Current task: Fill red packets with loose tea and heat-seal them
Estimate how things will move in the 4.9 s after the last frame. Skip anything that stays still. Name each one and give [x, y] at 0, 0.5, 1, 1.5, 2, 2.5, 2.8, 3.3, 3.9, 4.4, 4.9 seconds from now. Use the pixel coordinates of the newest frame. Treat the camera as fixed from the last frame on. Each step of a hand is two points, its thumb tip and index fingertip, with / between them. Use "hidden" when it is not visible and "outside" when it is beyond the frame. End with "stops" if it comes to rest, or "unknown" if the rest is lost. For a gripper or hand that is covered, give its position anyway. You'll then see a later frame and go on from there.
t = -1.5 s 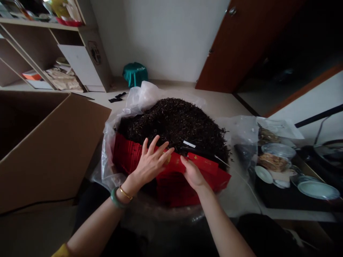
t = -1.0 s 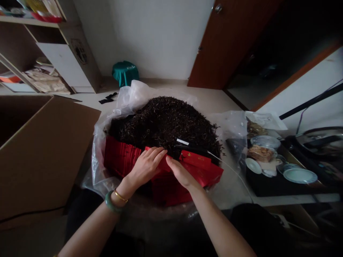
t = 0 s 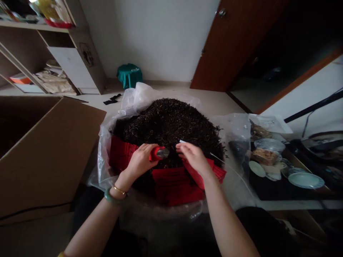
left hand: [155, 157]/[159, 147] [153, 155]/[154, 143] [155, 157]/[157, 144] [155, 155]/[153, 142] [156, 154]/[153, 142] [156, 154]/[152, 141] [155, 155]/[152, 141] [157, 153]/[152, 140] [156, 155]/[153, 140] [159, 157]/[157, 141] [166, 158]/[163, 152]
right hand: [179, 146]/[173, 146] [167, 164]/[163, 151] [171, 159]/[165, 154] [161, 148]/[152, 136] [168, 166]/[159, 153] [167, 144]/[161, 138] [162, 142]/[155, 130] [162, 149]/[156, 142] [159, 154]/[154, 145] [157, 151]/[159, 156] [163, 147]/[170, 153]

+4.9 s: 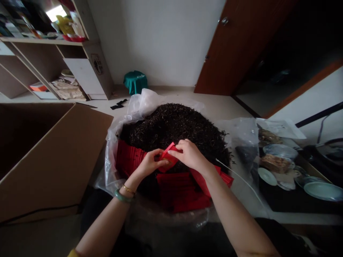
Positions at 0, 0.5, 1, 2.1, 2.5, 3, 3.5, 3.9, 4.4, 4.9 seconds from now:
red tea packet with gold label: [168, 158] [167, 159] [165, 161] [161, 160] [163, 163] [167, 171] [168, 168] [167, 172] [165, 168] [162, 164]
black handheld heat sealer: [199, 154] [199, 154] [199, 154] [197, 149] [189, 153] [177, 157] [178, 159] [177, 159] [178, 155] [193, 151]
left hand: [171, 162]/[168, 156] [168, 154]/[168, 152] [165, 152]/[163, 153] [170, 157]/[167, 154] [172, 161]/[171, 159] [177, 169]/[175, 168] [177, 170]/[174, 168] [177, 171]/[175, 170] [173, 159]/[173, 160] [167, 149]/[165, 154]
right hand: [168, 151]/[175, 158] [168, 149]/[168, 152] [168, 152]/[168, 153] [201, 155]/[199, 149] [188, 156]/[184, 148] [177, 161]/[175, 160] [178, 166]/[176, 155] [178, 163]/[175, 160] [177, 158]/[174, 154] [185, 147]/[186, 143]

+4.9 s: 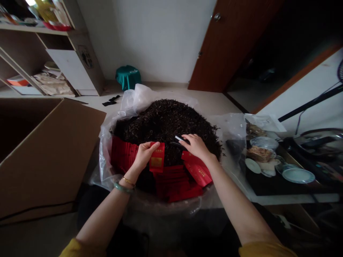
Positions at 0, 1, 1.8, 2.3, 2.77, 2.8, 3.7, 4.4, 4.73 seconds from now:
red tea packet with gold label: [157, 157] [140, 240] stops
red tea packet with gold label: hidden hidden [168, 169] [164, 153] [163, 157] [163, 158] [166, 139] [163, 142] [162, 142]
left hand: [161, 143]/[160, 148] [162, 158]/[171, 168] [161, 146]/[163, 146] [162, 146]/[163, 145] [161, 147]/[160, 141] [161, 147]/[160, 140] [164, 146]/[164, 132] [163, 147]/[163, 133] [163, 147]/[164, 136]
right hand: [179, 142]/[180, 138] [163, 148]/[162, 153] [163, 165]/[163, 168] [167, 145]/[164, 143] [161, 144]/[158, 145] [160, 144]/[159, 146] [164, 138]/[164, 137] [164, 135]/[157, 137] [166, 134]/[158, 142]

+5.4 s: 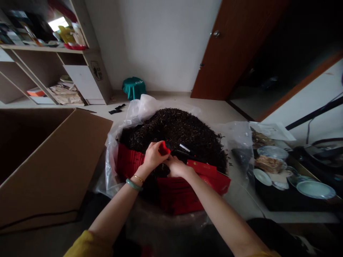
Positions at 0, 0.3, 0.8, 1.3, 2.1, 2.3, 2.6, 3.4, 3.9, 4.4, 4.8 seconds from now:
handful of dark tea leaves: hidden hidden [178, 152] [170, 141] [169, 142] [166, 144] hidden hidden hidden hidden hidden
left hand: [167, 153]/[164, 142] [165, 152]/[163, 144] [164, 150]/[163, 139] [168, 155]/[164, 145] [163, 150]/[166, 150] [162, 148]/[165, 148] [164, 148]/[167, 150] [158, 149]/[164, 144] [159, 152]/[164, 143] [160, 150]/[163, 142] [159, 153]/[162, 136]
right hand: [169, 176]/[160, 164] [171, 172]/[165, 167] [176, 154]/[177, 149] [169, 137]/[173, 133] [167, 146]/[163, 140] [166, 145]/[161, 143] [166, 151]/[161, 146] [170, 173]/[165, 163] [173, 158]/[169, 154] [165, 143]/[159, 140] [163, 158]/[164, 155]

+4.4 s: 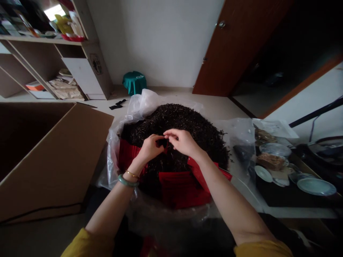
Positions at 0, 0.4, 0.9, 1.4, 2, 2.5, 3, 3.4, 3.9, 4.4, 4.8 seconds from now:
left hand: [161, 146]/[165, 138] [161, 149]/[164, 131] [166, 151]/[166, 149] [168, 150]/[168, 143] [168, 142]/[164, 143] [167, 137]/[163, 139] [170, 141]/[167, 138] [175, 151]/[173, 145] unknown
right hand: [167, 138]/[161, 135] [164, 153]/[165, 151] [166, 149]/[167, 151] [170, 150]/[167, 151] [171, 143]/[174, 144] [170, 141]/[174, 139] [173, 142]/[174, 143] [173, 146]/[173, 147] [174, 148]/[173, 145] [171, 152]/[171, 154] [171, 149]/[172, 150]

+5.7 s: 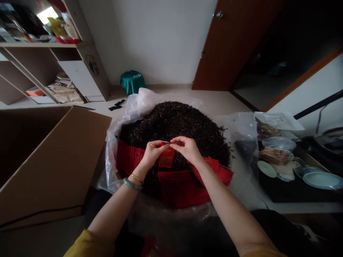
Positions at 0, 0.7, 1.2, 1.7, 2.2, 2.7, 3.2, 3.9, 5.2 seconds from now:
red tea packet with gold label: [151, 248] [151, 248] [151, 248] [151, 248] [151, 248] [151, 248] [151, 248] [151, 248] outside
black handheld heat sealer: hidden hidden [189, 148] [178, 143] [176, 145] [176, 143] [176, 145] [187, 148] [188, 154]
left hand: [171, 145]/[170, 144] [175, 149]/[174, 149] [175, 149]/[174, 148] [175, 151]/[174, 150] [177, 153]/[174, 151] [176, 151]/[174, 150] [176, 152]/[173, 151] [169, 143]/[167, 145] [161, 138]/[162, 144]
right hand: [169, 145]/[171, 144] [170, 144]/[170, 145] [186, 152]/[186, 142] [179, 148]/[175, 139] [172, 148]/[170, 144] [173, 147]/[171, 143] [172, 148]/[171, 144] [181, 147]/[180, 140] [162, 243]/[159, 234]

